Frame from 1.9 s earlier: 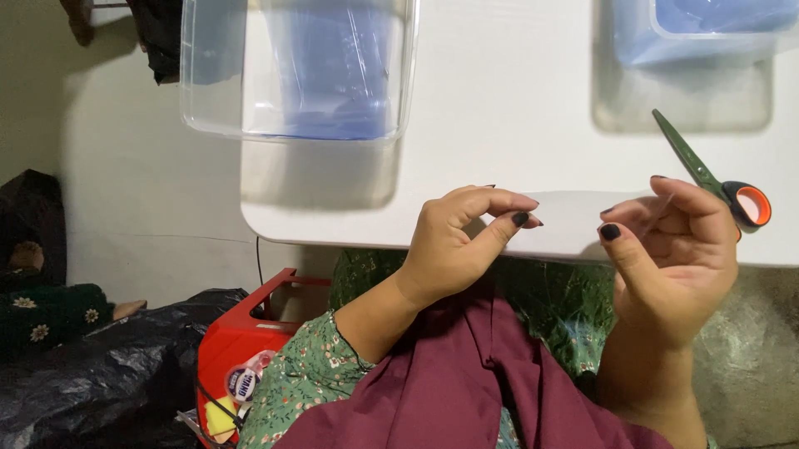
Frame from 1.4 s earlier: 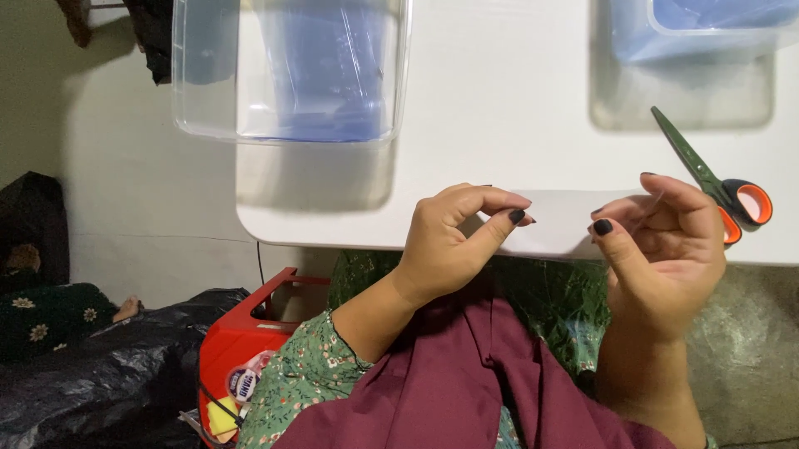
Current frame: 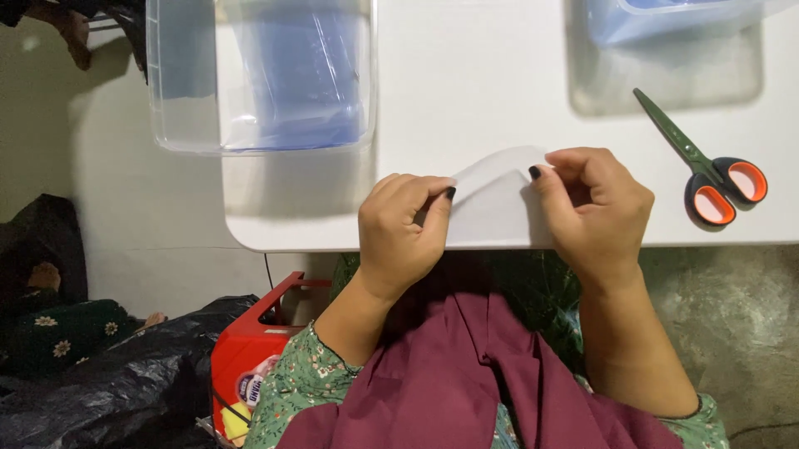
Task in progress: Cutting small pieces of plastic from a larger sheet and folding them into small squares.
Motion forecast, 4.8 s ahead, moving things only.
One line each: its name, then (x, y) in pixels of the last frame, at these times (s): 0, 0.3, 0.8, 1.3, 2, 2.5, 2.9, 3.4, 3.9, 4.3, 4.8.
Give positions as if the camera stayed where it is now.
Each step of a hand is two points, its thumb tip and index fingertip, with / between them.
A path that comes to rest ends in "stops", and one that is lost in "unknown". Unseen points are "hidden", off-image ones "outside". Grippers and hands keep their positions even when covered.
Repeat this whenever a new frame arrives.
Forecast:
clear plastic sheet: (497, 197) (493, 200) (482, 201) (481, 197) (478, 189) stops
left hand: (441, 192)/(450, 188) (439, 185)/(450, 182) (425, 195)/(432, 164) (515, 253)/(526, 236) (496, 236)/(522, 188) (489, 208)/(521, 183) (490, 214)/(524, 183) (498, 214)/(527, 182) stops
right hand: (545, 168)/(550, 162) (531, 167)/(543, 165) (531, 190)/(530, 187) (540, 189)/(530, 177) (574, 214)/(535, 188) (556, 211)/(535, 193) (561, 227)/(539, 230) (559, 241)/(538, 243) (568, 223)/(533, 219) (543, 175)/(529, 166) (538, 180)/(527, 164)

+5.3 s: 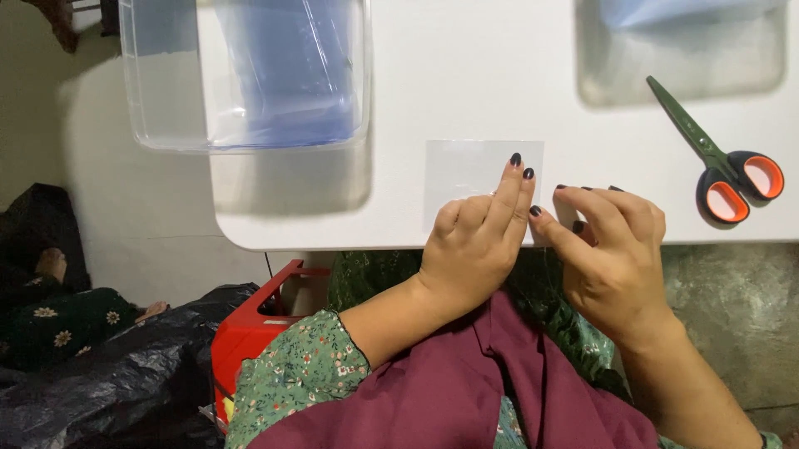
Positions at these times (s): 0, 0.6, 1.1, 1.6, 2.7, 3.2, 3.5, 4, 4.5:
clear plastic sheet: (482, 186) (488, 204) (534, 257) (518, 227) (518, 243) (519, 243) (521, 240) (523, 231) (522, 232)
left hand: (514, 209)/(531, 179) (538, 245)/(531, 229) (520, 262)/(532, 258) (511, 200)/(519, 203) (475, 207)/(495, 207) (508, 209)/(497, 220) (503, 207)/(487, 220) (497, 205)/(482, 218) (496, 204)/(479, 216)
right hand: (550, 223)/(539, 220) (570, 241)/(562, 227) (559, 262)/(548, 263) (537, 203)/(534, 205) (549, 205)/(550, 214) (529, 211)/(535, 219) (541, 210)/(553, 225) (557, 211)/(560, 220) (554, 213)/(559, 223)

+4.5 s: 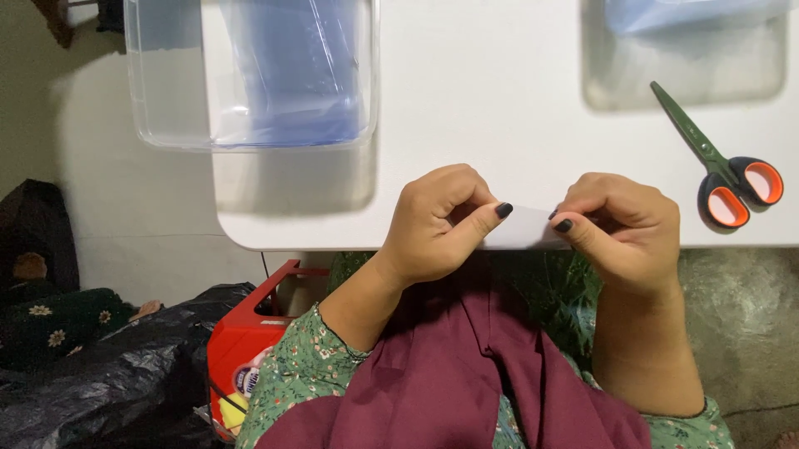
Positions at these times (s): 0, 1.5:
clear plastic sheet: (527, 234) (549, 191)
left hand: (502, 206)/(484, 218) (516, 229)/(532, 229)
right hand: (558, 216)/(563, 225) (579, 196)/(563, 194)

